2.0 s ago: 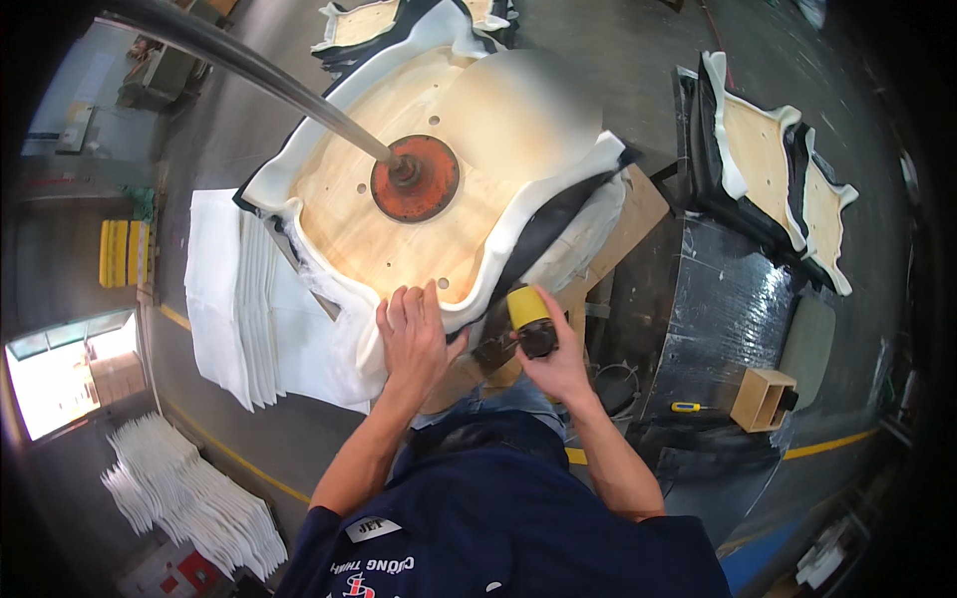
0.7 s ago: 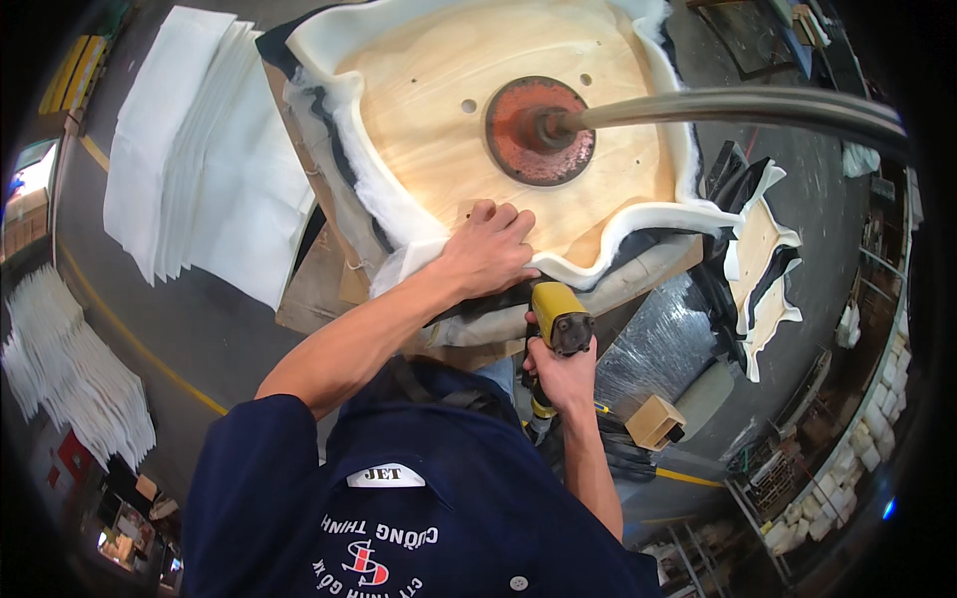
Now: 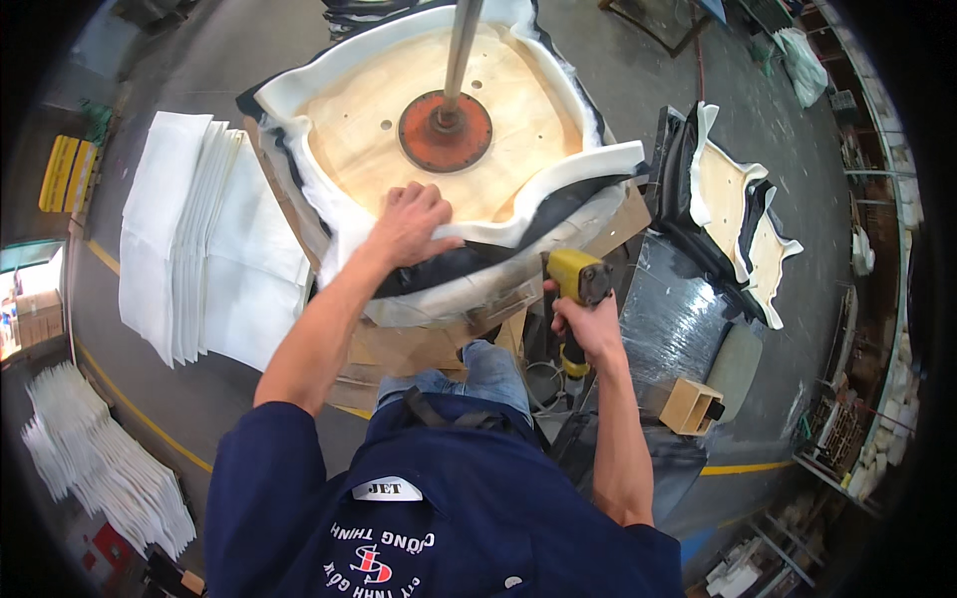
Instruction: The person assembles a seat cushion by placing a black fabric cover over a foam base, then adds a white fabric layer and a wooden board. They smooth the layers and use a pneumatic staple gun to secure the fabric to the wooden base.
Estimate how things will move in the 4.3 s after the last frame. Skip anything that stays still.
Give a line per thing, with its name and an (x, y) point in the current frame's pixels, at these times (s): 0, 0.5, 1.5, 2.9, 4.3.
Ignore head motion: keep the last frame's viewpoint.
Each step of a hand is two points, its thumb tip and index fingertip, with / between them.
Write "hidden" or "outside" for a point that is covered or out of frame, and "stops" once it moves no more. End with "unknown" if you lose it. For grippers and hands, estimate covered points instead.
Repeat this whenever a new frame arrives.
yellow pneumatic staple gun: (576, 280) (576, 268) (552, 249) (555, 239) (552, 248)
left hand: (455, 245)/(446, 218) (512, 255)/(482, 231) (514, 233)/(493, 230) (510, 225)/(493, 218) (509, 233)/(487, 228)
right hand: (556, 301)/(551, 280) (559, 288)/(554, 274) (536, 270)/(535, 243) (535, 263)/(532, 247) (537, 273)/(533, 243)

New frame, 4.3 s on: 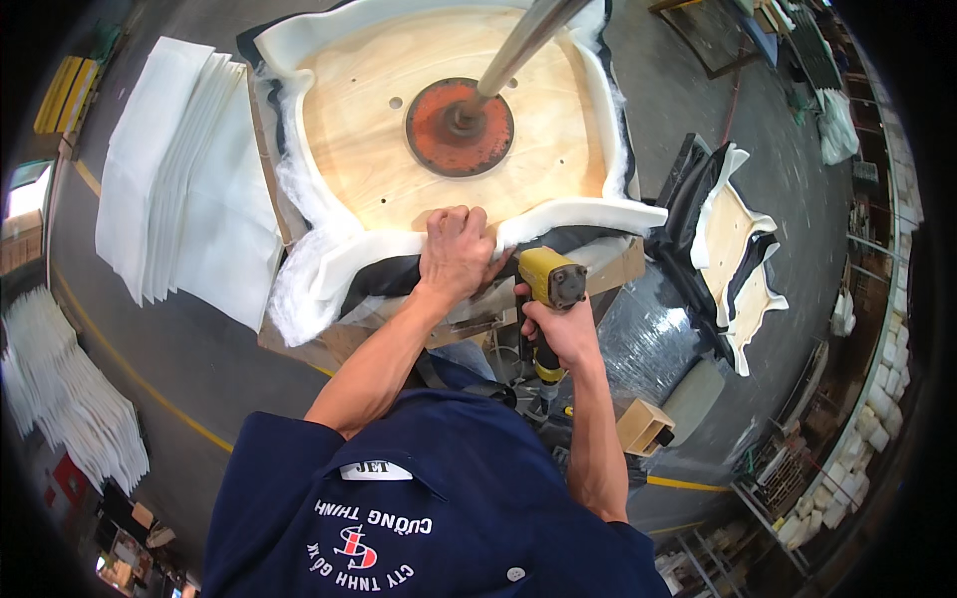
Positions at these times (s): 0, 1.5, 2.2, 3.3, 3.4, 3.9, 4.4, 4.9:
yellow pneumatic staple gun: (549, 281) (558, 288) (539, 271) (559, 288) (559, 285) (555, 285) (545, 269) (531, 273)
left hand: (507, 251)/(485, 239) (502, 263)/(483, 233) (494, 253)/(478, 242) (496, 255)/(485, 226) (497, 253)/(486, 227) (498, 255)/(492, 244) (498, 262)/(500, 217) (494, 263)/(505, 206)
right hand: (527, 305)/(530, 270) (531, 314)/(536, 279) (517, 299)/(520, 260) (534, 311)/(534, 287) (532, 310)/(533, 279) (531, 312)/(544, 255) (519, 299)/(526, 259) (510, 300)/(526, 249)

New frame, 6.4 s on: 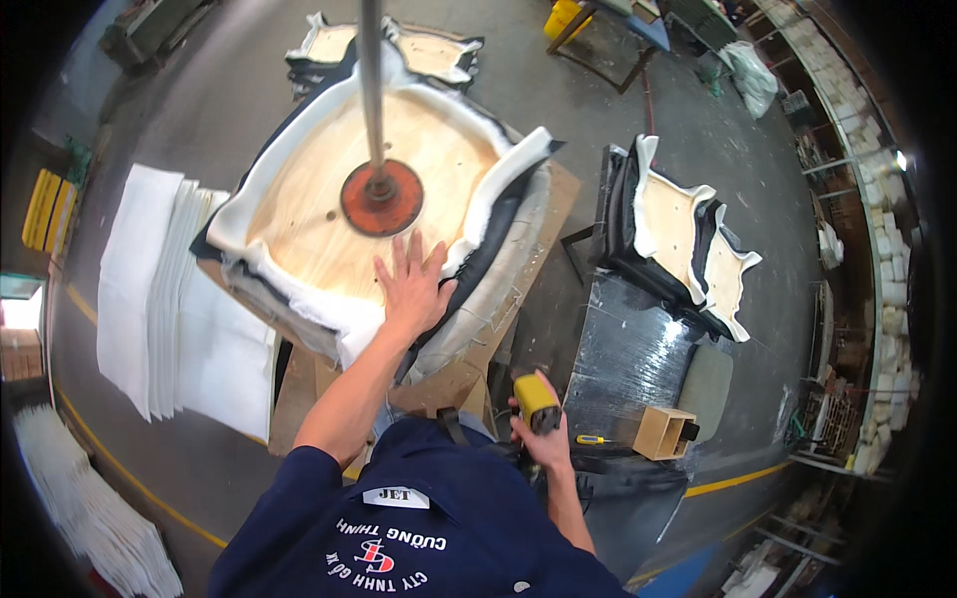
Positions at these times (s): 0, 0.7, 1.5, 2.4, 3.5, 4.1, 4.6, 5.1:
yellow pneumatic staple gun: (537, 402) (533, 408) (498, 343) (488, 305) (475, 260) (468, 342) (443, 336) (416, 320)
seat cushion with wooden board, white padding and black cover: (380, 202) (376, 215) (367, 220) (368, 217) (370, 221) (364, 225) stops
left hand: (450, 284)/(441, 244) (376, 335)/(362, 295) (422, 318)/(413, 301) (422, 301)/(422, 282) (394, 336)/(370, 303) (401, 339)/(385, 325) (399, 335)/(388, 327) (398, 330)/(390, 319)
right hand: (513, 421)/(535, 372) (515, 429)/(535, 384) (478, 368)/(493, 317) (471, 333)/(475, 297) (465, 285)/(466, 274) (451, 366)/(461, 317) (425, 362)/(433, 313) (404, 343)/(411, 303)

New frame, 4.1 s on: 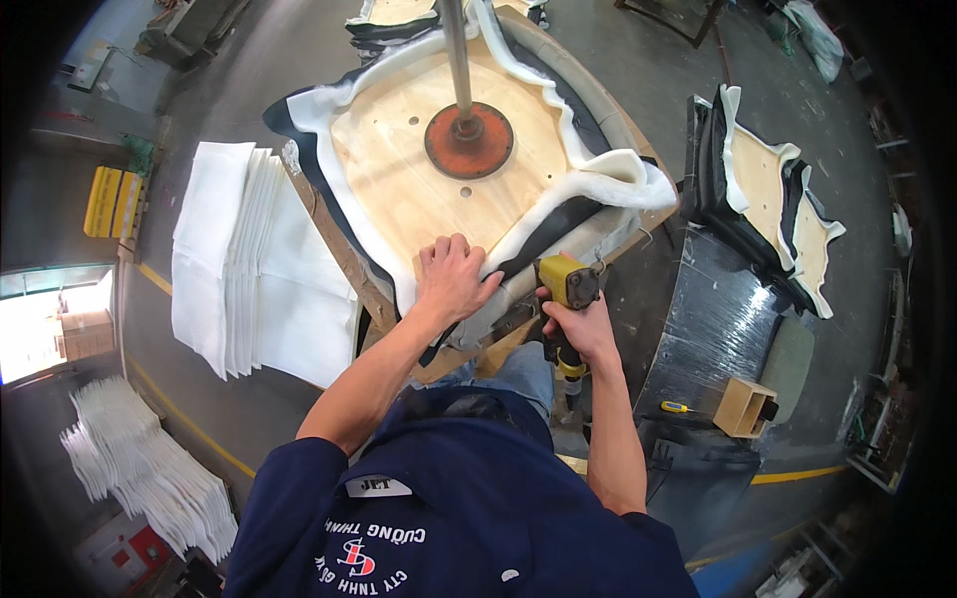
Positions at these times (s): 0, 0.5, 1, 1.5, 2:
yellow pneumatic staple gun: (567, 284) (541, 274) (513, 256) (551, 262) (529, 251)
right hand: (548, 308)/(560, 257) (521, 301)/(531, 250) (500, 280)/(508, 240) (532, 288)/(536, 246) (515, 277)/(514, 270)

